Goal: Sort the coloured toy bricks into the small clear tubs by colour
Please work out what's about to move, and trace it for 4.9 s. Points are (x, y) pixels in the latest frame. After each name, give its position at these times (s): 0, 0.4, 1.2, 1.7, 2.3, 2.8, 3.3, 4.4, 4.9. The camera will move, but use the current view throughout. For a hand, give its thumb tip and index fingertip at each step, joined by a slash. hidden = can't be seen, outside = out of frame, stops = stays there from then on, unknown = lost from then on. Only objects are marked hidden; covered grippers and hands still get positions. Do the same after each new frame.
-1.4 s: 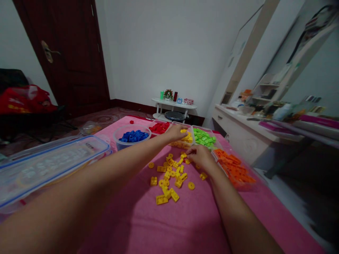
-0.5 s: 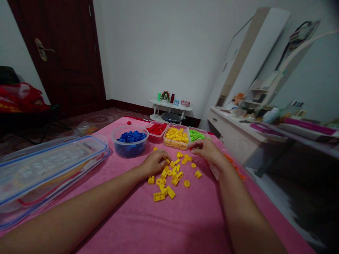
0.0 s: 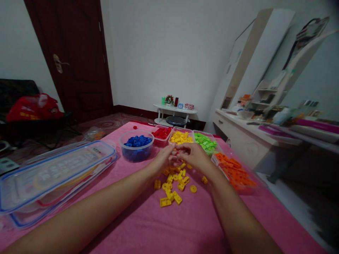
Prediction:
right hand: (181, 155)/(175, 150) (191, 148)/(188, 147) (189, 160)/(185, 157) (179, 167)/(176, 166) (193, 141)/(192, 139) (189, 156)/(184, 153) (186, 162)/(183, 161) (187, 143)/(186, 141) (198, 149)/(194, 147)

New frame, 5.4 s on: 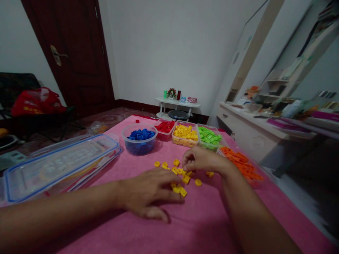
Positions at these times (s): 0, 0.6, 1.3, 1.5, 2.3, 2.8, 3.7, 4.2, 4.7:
handful of yellow bricks: hidden hidden hidden (178, 156) (171, 153) (171, 152) (187, 132) hidden hidden
left hand: (171, 220)/(187, 204) (185, 168)/(187, 158) (183, 167)/(184, 165) (184, 159)/(185, 157) (175, 145)/(175, 147) (175, 146)/(178, 148) (192, 129)/(193, 128) (210, 171)/(210, 166) (184, 170)/(184, 166)
right hand: (188, 168)/(185, 170) (204, 159)/(199, 153) (189, 158)/(190, 158) (188, 161)/(190, 159) (194, 156)/(194, 157) (197, 157)/(195, 157) (206, 136)/(204, 136) (209, 135)/(207, 135) (206, 151)/(206, 151)

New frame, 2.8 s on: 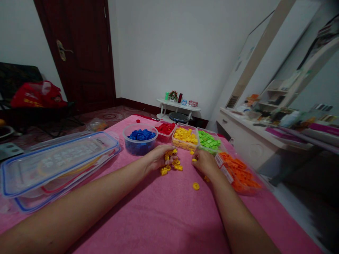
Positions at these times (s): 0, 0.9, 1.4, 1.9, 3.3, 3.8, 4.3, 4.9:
handful of yellow bricks: (171, 155) (187, 135) hidden hidden hidden hidden hidden hidden
handful of yellow bricks: hidden hidden hidden hidden hidden (166, 166) (165, 164) (175, 153)
left hand: (175, 148)/(178, 151) (192, 132)/(193, 132) (208, 176)/(209, 170) (182, 173)/(183, 169) (170, 159)/(171, 162) (173, 171)/(172, 173) (173, 163)/(172, 171) (180, 146)/(184, 151)
right hand: (196, 161)/(194, 160) (206, 140)/(204, 140) (209, 139)/(207, 140) (205, 155)/(205, 156) (177, 155)/(176, 154) (178, 173)/(177, 166) (183, 174)/(182, 171) (194, 140)/(194, 141)

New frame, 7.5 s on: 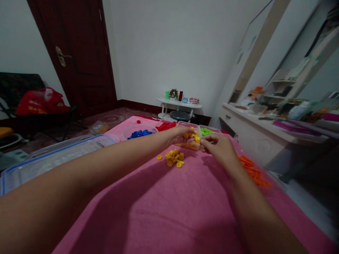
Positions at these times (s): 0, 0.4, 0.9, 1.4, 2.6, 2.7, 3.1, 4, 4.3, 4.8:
handful of yellow bricks: hidden hidden hidden hidden hidden hidden hidden (169, 161) (170, 160) (178, 162)
left hand: (197, 126)/(198, 129) (187, 149)/(190, 145) (172, 157)/(177, 154) (177, 171)/(177, 162) (178, 171)/(176, 163) (179, 172)/(177, 162) (175, 159)/(177, 152) (168, 167)/(171, 161) (169, 158)/(172, 160) (181, 153)/(185, 157)
right hand: (201, 141)/(200, 143) (184, 158)/(181, 151) (195, 156)/(188, 151) (187, 161)/(179, 152) (194, 152)/(189, 147) (190, 152)/(185, 149) (189, 150)/(188, 149) (189, 161)/(186, 158) (187, 153)/(186, 152) (198, 138)/(197, 139)

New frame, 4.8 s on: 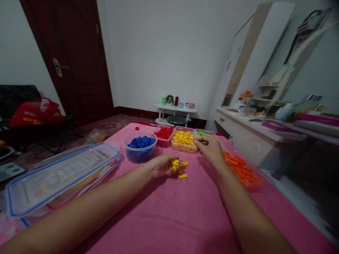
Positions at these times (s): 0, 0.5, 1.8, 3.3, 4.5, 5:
right hand: (194, 141)/(193, 142) (196, 145)/(194, 146) (183, 170)/(180, 169) (194, 157)/(192, 157) (184, 160)/(184, 162) (172, 161)/(171, 160)

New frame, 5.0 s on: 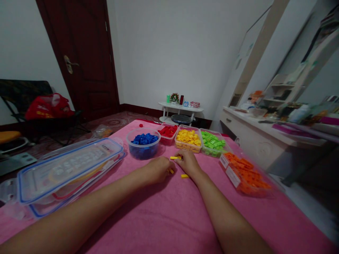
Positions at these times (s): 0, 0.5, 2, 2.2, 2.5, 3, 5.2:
handful of round yellow pieces: (171, 171) (169, 163) hidden hidden hidden hidden hidden
left hand: (168, 173)/(174, 178) (171, 155)/(176, 157) unknown
right hand: (175, 160)/(173, 159) (175, 151)/(175, 149) (198, 150)/(195, 151) stops

